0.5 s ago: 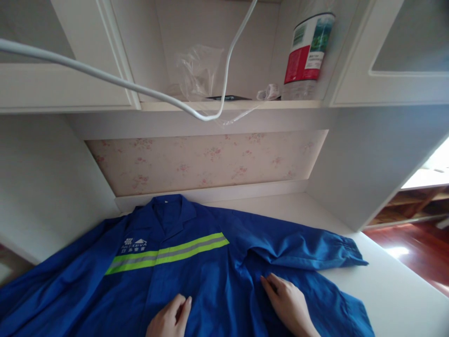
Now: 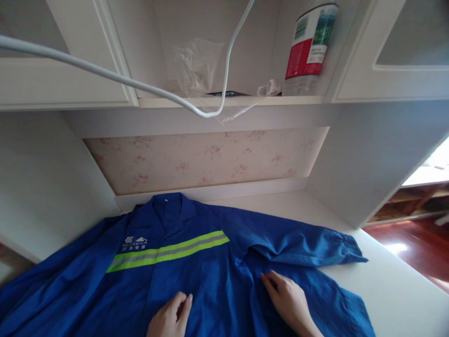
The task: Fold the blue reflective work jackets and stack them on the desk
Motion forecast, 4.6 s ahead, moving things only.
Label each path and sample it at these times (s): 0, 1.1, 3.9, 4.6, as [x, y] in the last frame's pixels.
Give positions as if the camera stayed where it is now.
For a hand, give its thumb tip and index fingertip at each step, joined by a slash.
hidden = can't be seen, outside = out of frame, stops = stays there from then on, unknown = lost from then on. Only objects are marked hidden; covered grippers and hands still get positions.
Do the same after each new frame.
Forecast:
blue reflective work jacket: [179, 276] [179, 276] [236, 296] [227, 281]
right hand: [263, 274]/[269, 290] [264, 274]/[270, 290] outside/[210, 320] [303, 236]/[297, 235]

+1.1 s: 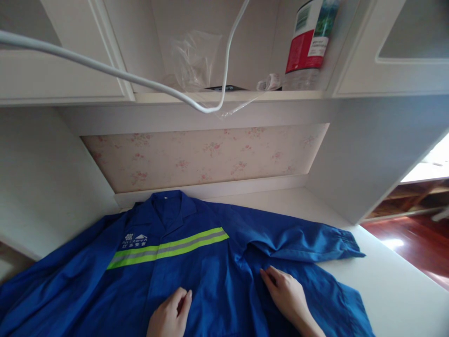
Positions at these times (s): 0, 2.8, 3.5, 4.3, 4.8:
blue reflective work jacket: [179, 273] [235, 292] [227, 276] [211, 266] [214, 276]
right hand: [263, 270]/[269, 285] outside/[209, 315] [301, 233]/[296, 232] [270, 299]/[262, 300] [254, 226]/[256, 221]

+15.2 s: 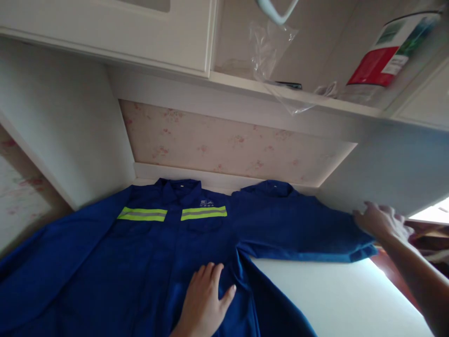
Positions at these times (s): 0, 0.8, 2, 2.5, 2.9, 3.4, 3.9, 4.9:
blue reflective work jacket: [161, 262] [159, 264] [172, 273] [191, 276] [209, 280] [209, 280] [206, 279] [209, 288]
left hand: [229, 287]/[223, 267] [240, 272]/[234, 281] [281, 276]/[277, 295] unknown
right hand: [342, 208]/[345, 205] [271, 243]/[279, 261] [309, 243]/[310, 246] unknown

